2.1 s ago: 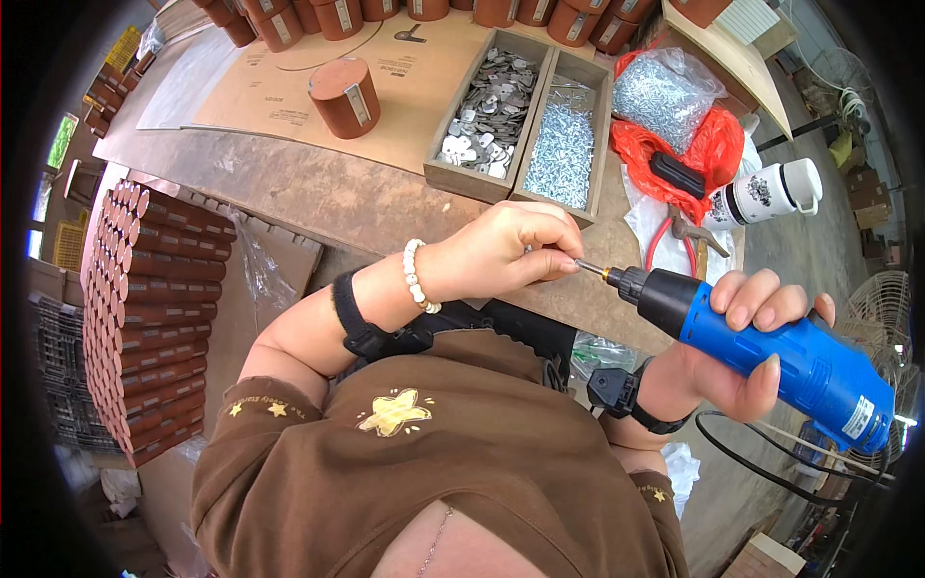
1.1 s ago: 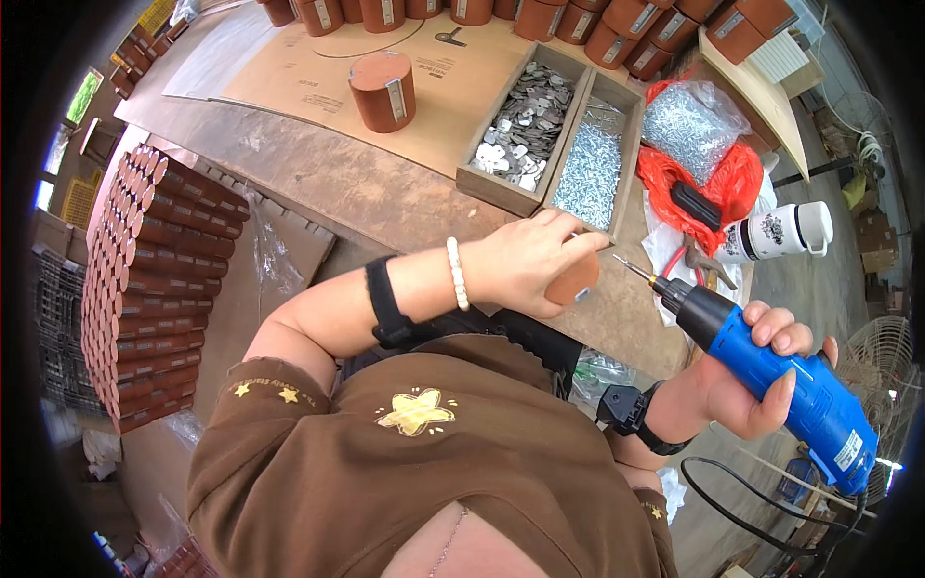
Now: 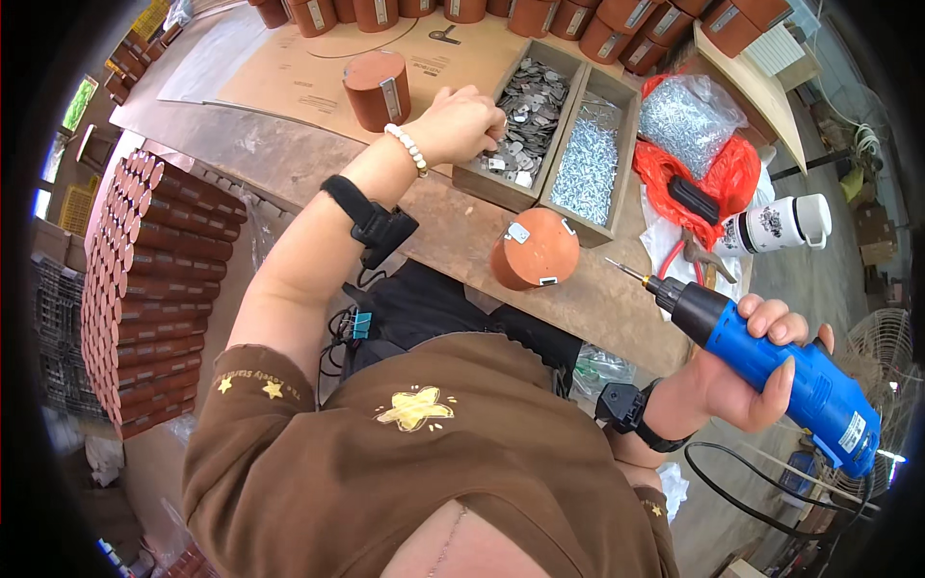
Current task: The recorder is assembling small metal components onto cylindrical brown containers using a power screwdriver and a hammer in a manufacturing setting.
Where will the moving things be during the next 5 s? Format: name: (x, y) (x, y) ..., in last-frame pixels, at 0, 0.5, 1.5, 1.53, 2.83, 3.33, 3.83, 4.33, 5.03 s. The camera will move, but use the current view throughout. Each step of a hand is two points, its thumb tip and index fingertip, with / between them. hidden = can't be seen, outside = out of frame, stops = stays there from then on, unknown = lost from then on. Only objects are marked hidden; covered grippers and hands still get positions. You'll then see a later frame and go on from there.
blue electric screwdriver: (773, 368) (770, 363) (748, 357) (748, 357) (742, 321) (742, 282) (743, 256) (732, 245) (729, 245)
small silver screw: (610, 262) (603, 261) (562, 275) (560, 275) (547, 272) (544, 268) (545, 268) (545, 267) hidden
left hand: (487, 149)/(487, 140) (552, 257)/(553, 247) (530, 289)/(542, 264) (530, 288)/(541, 265) (532, 287)/(533, 272) stops
right hand: (786, 378)/(832, 321) (786, 376)/(832, 317) (730, 349)/(794, 282) (727, 347)/(792, 281) (657, 288)/(738, 220) (609, 255)/(690, 186) (619, 233)/(686, 180) (611, 228)/(676, 176) (629, 237)/(687, 165)

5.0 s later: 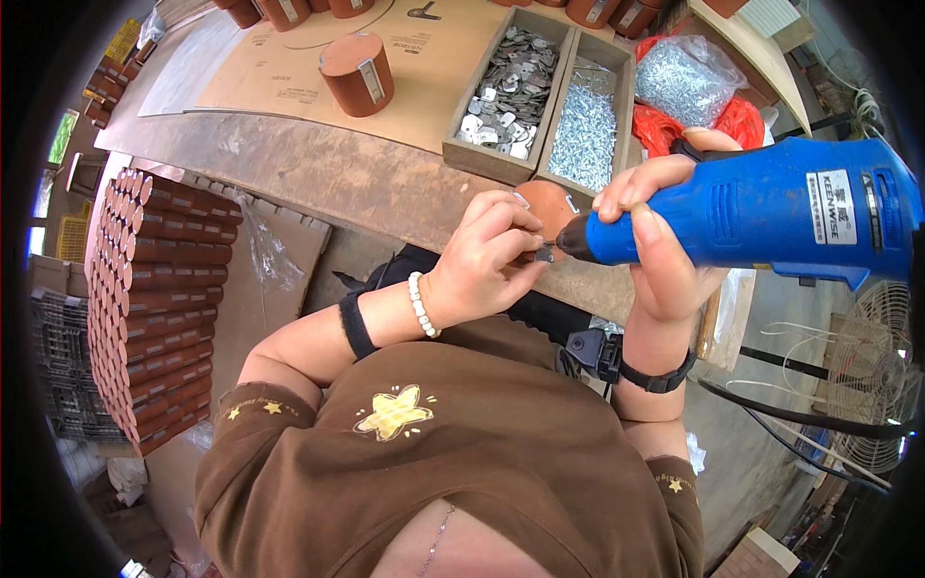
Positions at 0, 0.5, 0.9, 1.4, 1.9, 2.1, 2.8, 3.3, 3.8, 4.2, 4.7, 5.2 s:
blue electric screwdriver: (744, 214) (755, 245) (798, 306) (794, 312) (794, 313) (796, 315) (797, 320) (794, 325) (787, 324) (780, 328) (787, 333) (787, 341)
brown cylindrical container: (538, 223) (537, 224) (544, 227) (557, 242) stops
small metal plate: (543, 254) (540, 253) (541, 253) (534, 231) (527, 209) stops
small silver screw: hidden hidden hidden hidden hidden hidden hidden (572, 166) (587, 221) (587, 224) (587, 229) (586, 250)
left hand: (535, 262)/(535, 245) (535, 270)/(546, 230) (551, 271)/(548, 181) (539, 268)/(592, 247) (567, 201)/(599, 172) (565, 165)/(577, 156) (581, 169)/(572, 165) (562, 176)/(567, 166) (574, 220)/(579, 213) (578, 234)/(585, 221) (578, 235)/(577, 224) (580, 262)/(579, 253)
right hand: (636, 207)/(694, 128) (672, 233)/(732, 131) (778, 297)/(841, 220) (790, 312)/(834, 245) (792, 310)/(828, 249) (793, 312)/(829, 250) (798, 323)/(836, 261) (795, 331)/(839, 259) (801, 340)/(843, 264) (777, 331)/(831, 259) (785, 337)/(840, 266) (791, 371)/(851, 277)

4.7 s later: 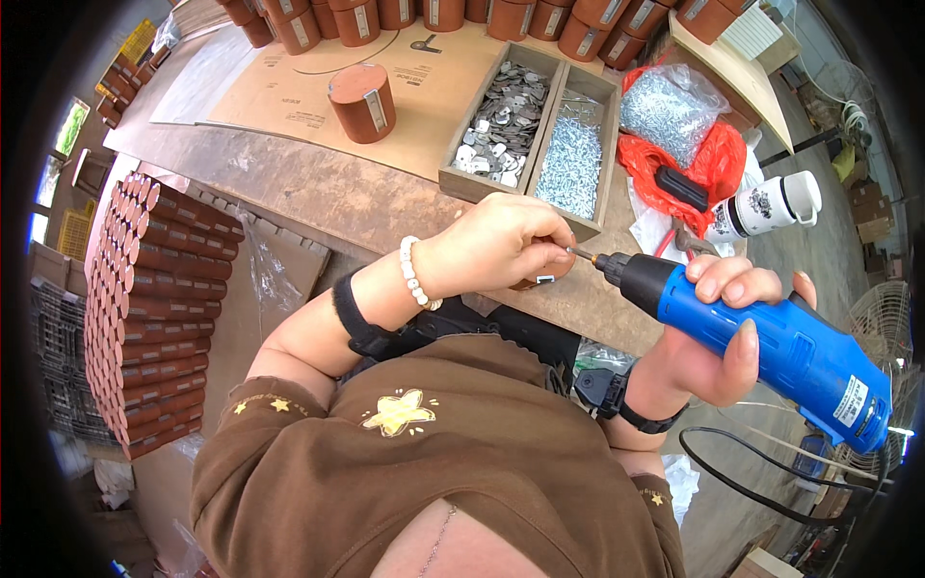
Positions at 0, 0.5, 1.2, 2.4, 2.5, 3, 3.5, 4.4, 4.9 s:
blue electric screwdriver: (759, 332) (760, 340) (769, 344) (769, 349) (769, 349) (755, 345) (749, 337) (740, 321) (745, 308)
small metal plate: hidden hidden hidden (527, 232) (530, 240) (543, 274) stops
small silver screw: (569, 250) (568, 270) (578, 252) (587, 257) (586, 258) (575, 268) (557, 277) (554, 268) (551, 266)
left hand: (561, 256)/(560, 246) (562, 280)/(562, 272) (521, 141)/(525, 133) (538, 240)/(541, 230) (539, 267)/(544, 260) (533, 291)/(546, 261) (532, 288)/(541, 261) unknown
right hand: (755, 334)/(811, 264) (765, 366)/(822, 273) (775, 357)/(827, 284) (780, 366)/(829, 294) (780, 366)/(829, 294) (766, 356)/(815, 285) (718, 330)/(779, 262) (663, 292)/(746, 235) (643, 279)/(723, 207)

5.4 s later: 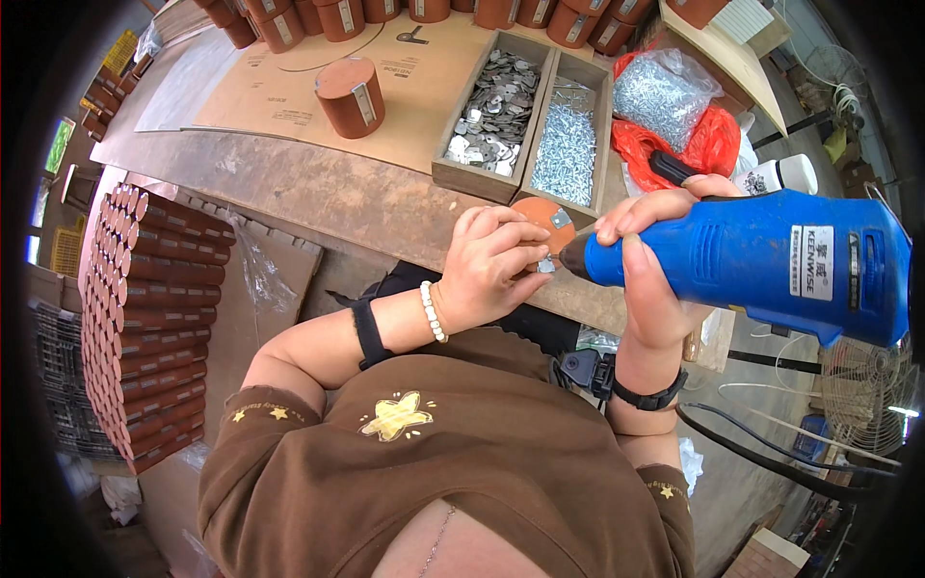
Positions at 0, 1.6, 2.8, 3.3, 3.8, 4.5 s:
blue electric screwdriver: (744, 257) hidden (704, 227) (637, 213) (618, 198) (615, 199)
left hand: (536, 276)/(542, 254) (536, 276)/(539, 253) (542, 276)/(538, 256) (534, 274)/(531, 258) (530, 278)/(520, 196) (525, 279)/(515, 205)

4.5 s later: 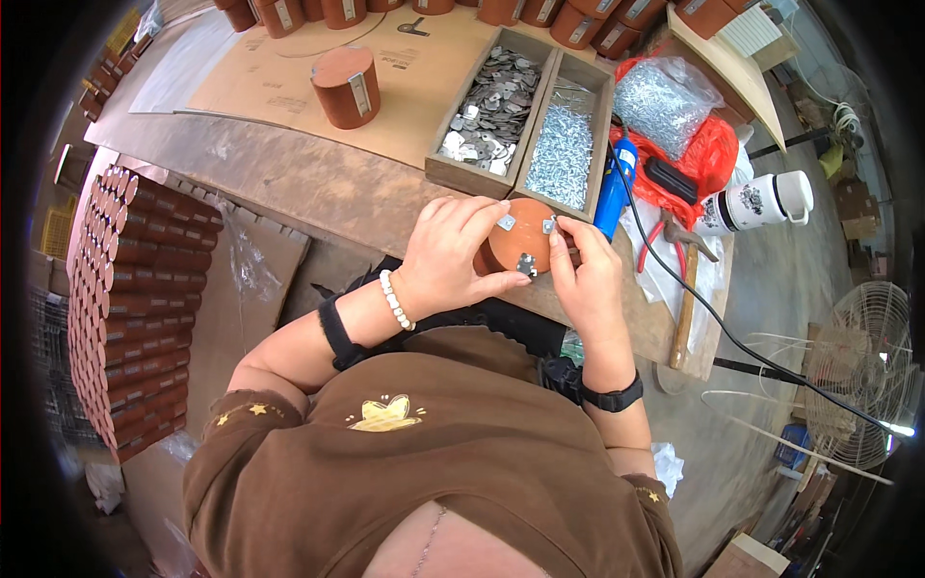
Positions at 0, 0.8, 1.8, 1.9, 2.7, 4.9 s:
wooden-handled hammer: (687, 286) (687, 284) (631, 276) (610, 269) (662, 297) hidden
left hand: (513, 279)/(507, 204) (534, 277)/(548, 208) (536, 281)/(518, 168) (537, 283)/(518, 170) (532, 282)/(529, 177) (389, 231)/(366, 179)
right hand: (556, 238)/(561, 224) (673, 314)/(684, 318) (624, 341)/(640, 339) (610, 339)/(628, 335) (621, 366)/(637, 367) (555, 228)/(546, 168)

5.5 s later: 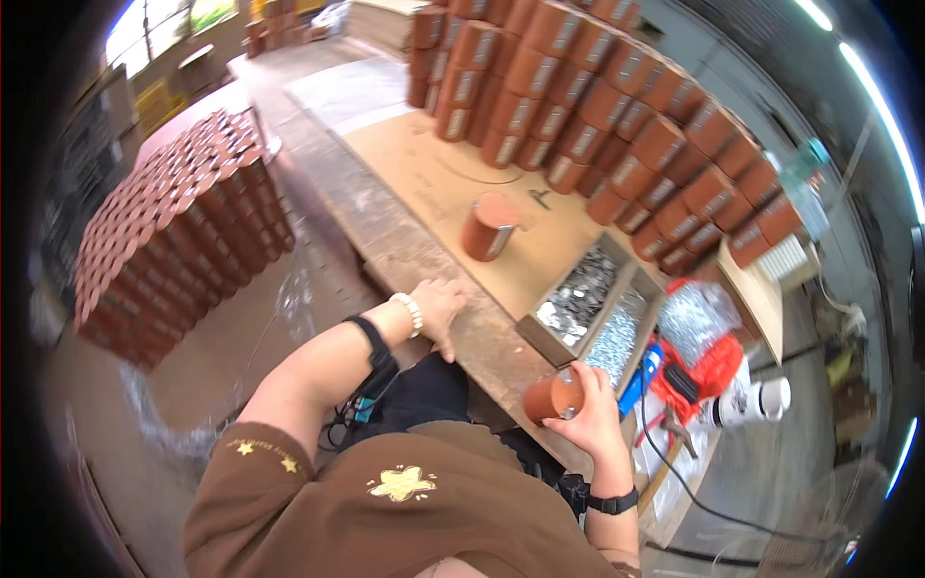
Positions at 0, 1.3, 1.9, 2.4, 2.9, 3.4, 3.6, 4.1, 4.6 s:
brown cylindrical container: (555, 397) (726, 109) (689, 101) (692, 107) (689, 106) (689, 106) (689, 106) (689, 106) hidden
left hand: (446, 355)/(450, 312) (455, 305)/(443, 304) stops
right hand: (549, 420)/(575, 365) (728, 110)/(764, 105) (682, 100)/(709, 88) (688, 105)/(717, 94) (705, 197)/(745, 198) (698, 188)/(738, 189) (699, 194)/(750, 197) (693, 202)/(745, 210) (677, 383)/(682, 354)

